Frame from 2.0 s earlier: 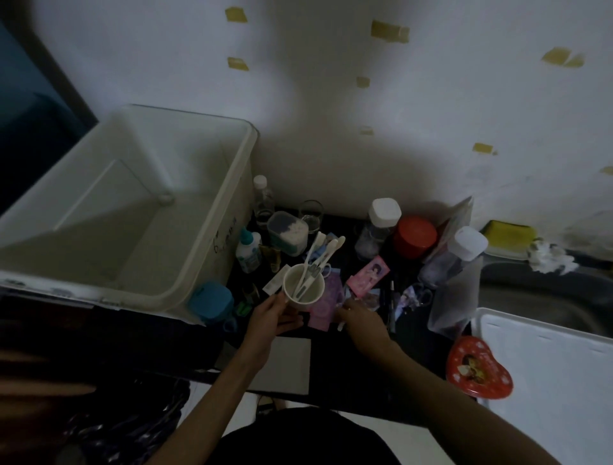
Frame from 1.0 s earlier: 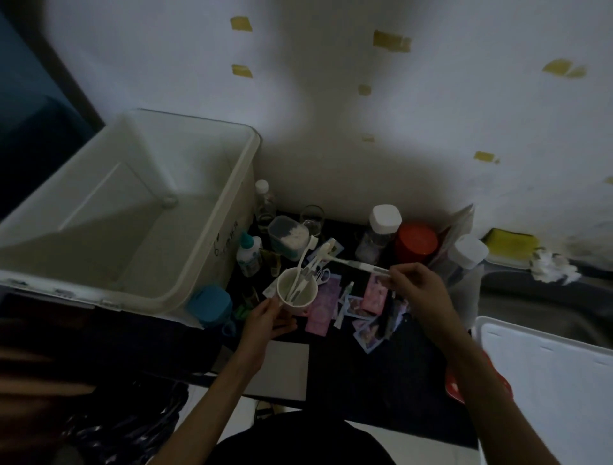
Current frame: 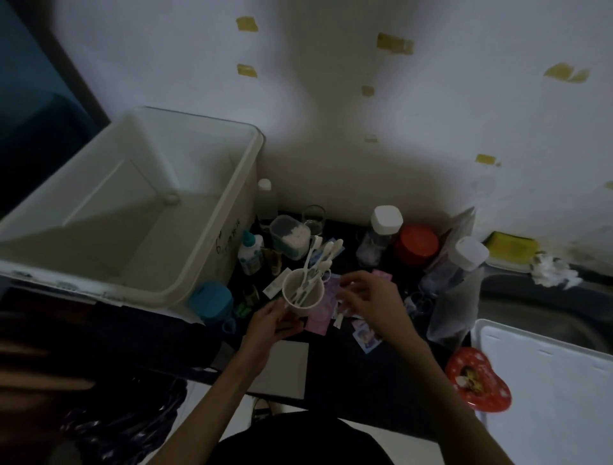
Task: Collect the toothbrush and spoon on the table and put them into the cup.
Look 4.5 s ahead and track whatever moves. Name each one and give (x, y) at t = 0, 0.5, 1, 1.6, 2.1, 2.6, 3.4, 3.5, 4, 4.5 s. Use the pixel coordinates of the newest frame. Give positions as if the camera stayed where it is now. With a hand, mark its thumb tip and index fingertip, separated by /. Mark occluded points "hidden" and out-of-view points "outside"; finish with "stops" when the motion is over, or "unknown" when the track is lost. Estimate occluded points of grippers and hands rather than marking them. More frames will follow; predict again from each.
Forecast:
white mug: (303, 291) (288, 295) (286, 297) (285, 299) (291, 299) (300, 296) (289, 295) (284, 293) stops
white toothbrush: (315, 280) (302, 282) (301, 283) (300, 285) hidden hidden hidden hidden hidden hidden
small pale plastic spoons: (340, 317) (339, 308) (339, 302) (343, 295) (344, 279) (307, 290) hidden hidden hidden hidden
purple and pink patterned card: (324, 307) (324, 307) (324, 307) (324, 307) (324, 307) (324, 307) (324, 307) (324, 307) (350, 298) (356, 291)
left hand: (286, 303)/(296, 305) (268, 307)/(281, 308) (268, 308)/(279, 312) (267, 310)/(279, 313) (274, 309)/(285, 313) (285, 309)/(296, 307) (271, 304)/(283, 306) (268, 302)/(279, 304) (263, 306)/(274, 307) (263, 308)/(274, 307)
right hand: (344, 292)/(342, 285) (332, 324)/(342, 280) (326, 315)/(335, 282) (338, 305)/(340, 299) (340, 283)/(342, 276) (316, 301)/(309, 287) (364, 328)/(361, 313) (343, 315)/(350, 310) (355, 292)/(357, 306) (312, 316)/(320, 305)

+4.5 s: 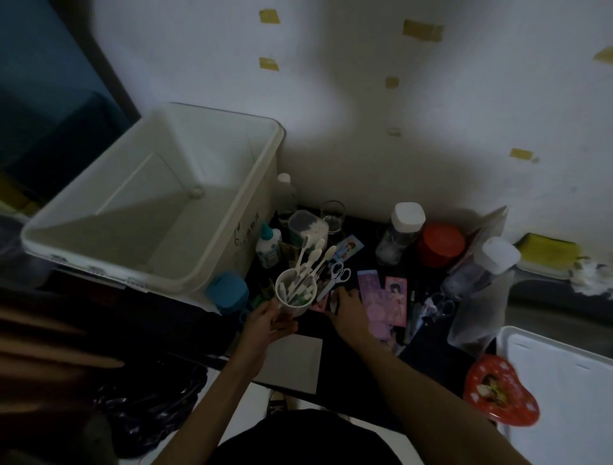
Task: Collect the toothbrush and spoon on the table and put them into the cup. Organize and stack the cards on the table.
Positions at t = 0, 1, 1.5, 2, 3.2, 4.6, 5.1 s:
white mug: (295, 290) (300, 295) (312, 293) (342, 247) (372, 220) stops
small white spoon: (334, 300) (343, 298) (321, 285) hidden hidden hidden hidden
purple and pink patterned card: (373, 303) (373, 303) (373, 303) (373, 303) (373, 303) (370, 290) (393, 336)
left hand: (278, 302)/(289, 301) (284, 304)/(294, 304) (298, 301)/(308, 303) (334, 256)/(340, 259) (361, 230)/(364, 240) (374, 308)/(358, 300) (387, 333)/(393, 308)
right hand: (327, 312)/(336, 301) (353, 293)/(351, 293) (325, 289)/(329, 281) (375, 310)/(376, 308) (399, 337)/(400, 335) (397, 305)/(405, 302) (397, 302)/(393, 300)

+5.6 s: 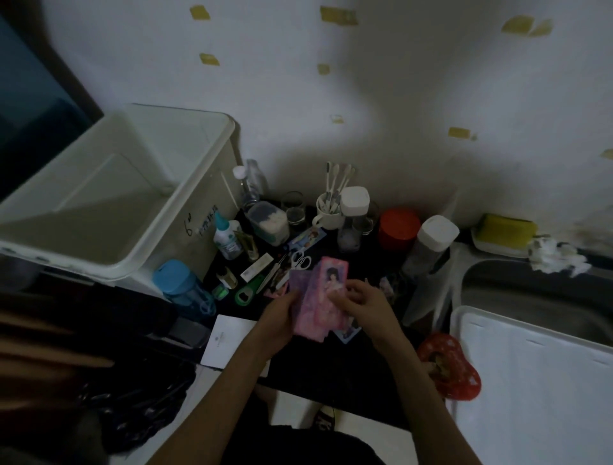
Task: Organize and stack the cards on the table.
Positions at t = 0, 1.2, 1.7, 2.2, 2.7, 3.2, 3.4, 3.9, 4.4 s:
pink portrait card: (330, 291) (277, 325) (274, 326) (275, 344) (272, 341) hidden hidden hidden hidden
lilac portrait card: hidden (318, 309) (305, 300) (280, 314) (273, 311) (266, 315) (272, 319) hidden hidden
light blue picture card: (348, 331) (348, 331) (348, 331) (348, 331) (341, 330) (318, 283) (297, 285) (275, 313) (271, 321)
blue card with pink figure: hidden (381, 288) (381, 288) (381, 288) (381, 288) (367, 292) (362, 293) (349, 297) (349, 296)
left hand: (302, 285)/(315, 287) (280, 302)/(281, 301) (294, 302)/(302, 300) (284, 311)/(295, 308) (274, 307)/(287, 301) (270, 296)/(275, 292) (277, 287)/(284, 291) (274, 291)/(288, 298) (271, 296)/(282, 300)
right hand: (331, 295)/(332, 291) (323, 304)/(328, 309) (308, 291)/(309, 294) (339, 320)/(330, 294) (351, 342)/(333, 307) (315, 271)/(319, 268) (301, 266)/(305, 261) (352, 306)/(344, 282) (354, 315)/(345, 288)

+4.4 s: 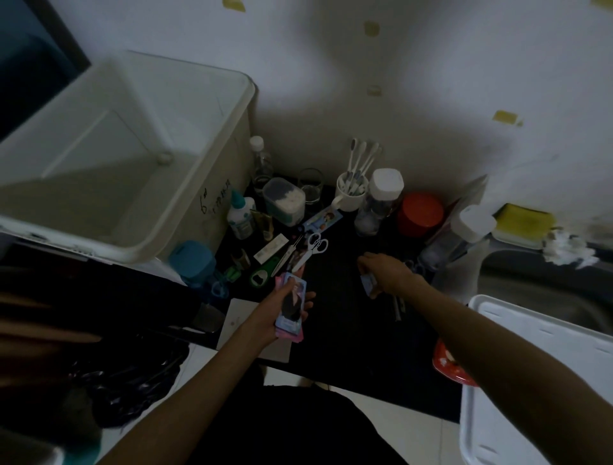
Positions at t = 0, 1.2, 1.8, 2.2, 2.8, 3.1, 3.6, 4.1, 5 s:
blue card with pink figure: (369, 282) (264, 305) (260, 305) (260, 308) (263, 303) (265, 302) (265, 299) hidden hidden
coral red picture card: hidden (286, 278) (314, 281) (311, 275) (310, 276) (318, 271) (332, 275) (287, 275) (273, 285)
blue cartoon character card: (323, 221) (323, 221) (323, 221) (323, 221) (323, 221) (323, 221) (323, 221) (323, 221) (332, 253)
white scissors: (311, 249) (311, 249) (329, 266) (327, 265) (321, 262) (295, 260) stops
left hand: (293, 281)/(302, 284) (265, 293)/(273, 293) (260, 293)/(269, 290) (259, 294)/(268, 291) (262, 290)/(268, 287) (266, 288)/(273, 288) (267, 280)/(272, 277) (284, 261)/(297, 258) (270, 264)/(275, 257)
right hand: (375, 302)/(365, 273) (295, 280)/(297, 277) (324, 295)/(334, 282) (310, 287)/(335, 279) (304, 294)/(338, 280) (303, 295)/(338, 280) (332, 282)/(340, 287) (308, 260)/(311, 266) (324, 258)/(343, 248)

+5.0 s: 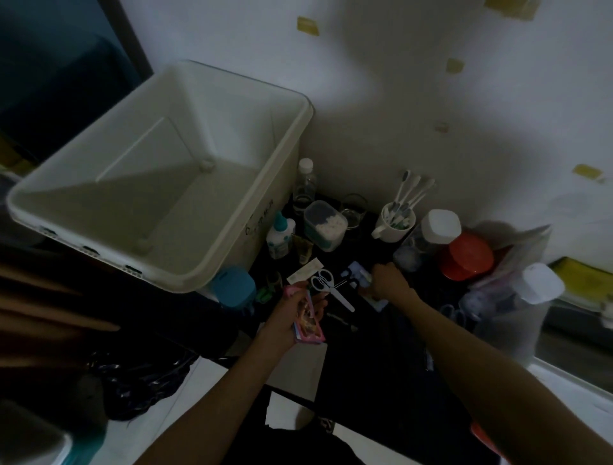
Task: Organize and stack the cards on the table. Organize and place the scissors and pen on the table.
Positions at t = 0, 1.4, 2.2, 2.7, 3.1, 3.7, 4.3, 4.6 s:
blue cartoon character card: (367, 285) (376, 383) (397, 412) stops
white scissors: (329, 288) (329, 288) (329, 288) (328, 287) (335, 282) (297, 310) (323, 313) (327, 311)
black-handled scissors: (326, 305) (326, 305) (326, 305) (334, 300) (339, 296) (347, 292) (344, 327) (346, 334)
left hand: (307, 294)/(313, 287) (364, 374)/(364, 352) (359, 389)/(365, 356) (314, 310)/(313, 303) (332, 290)/(329, 287) (301, 300)/(309, 303) (327, 298)/(335, 311) (335, 299)/(343, 313)
right hand: (358, 290)/(378, 281) (387, 372)/(379, 374) (384, 414)/(398, 387) (342, 309)/(351, 302) (351, 278)/(350, 276) (352, 307)/(359, 282) (391, 317)/(405, 313) (435, 320)/(452, 320)

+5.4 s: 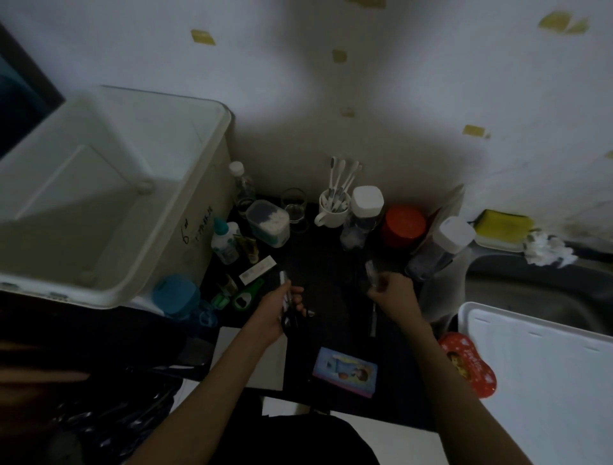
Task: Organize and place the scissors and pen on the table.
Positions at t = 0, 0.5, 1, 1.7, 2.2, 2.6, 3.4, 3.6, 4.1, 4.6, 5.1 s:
white scissors: (285, 290) (290, 287) (269, 282) (280, 284) (280, 286) (271, 268) (255, 268) (257, 262) (260, 282) (270, 288) (272, 291)
black-handled scissors: (289, 315) (287, 318) (281, 318) (294, 318) (304, 302) (302, 298) (294, 284) (298, 283) (347, 270) (311, 267) (297, 287)
grey-handled scissors: (373, 275) (319, 271) (346, 268) (283, 296) (287, 282) (281, 264) (292, 274) (295, 272) (282, 267) (294, 265) (291, 279)
left hand: (291, 282)/(303, 294) (304, 288)/(315, 292) (288, 277)/(294, 290) (288, 276)/(299, 277) (300, 259)/(295, 280) (296, 255)/(300, 278) (265, 246)/(268, 262) (270, 243)/(274, 259) (252, 246)/(255, 254) (259, 250)/(274, 239) (273, 252)/(283, 253)
right hand: (371, 293)/(376, 293) (319, 278)/(313, 264) (347, 273)/(352, 272) (311, 312)/(298, 306) (325, 290)/(312, 296) (324, 281)/(310, 291) (310, 298)/(310, 296) (310, 294)/(312, 290) (372, 282)/(360, 278) (336, 286)/(329, 272) (323, 272)/(318, 263)

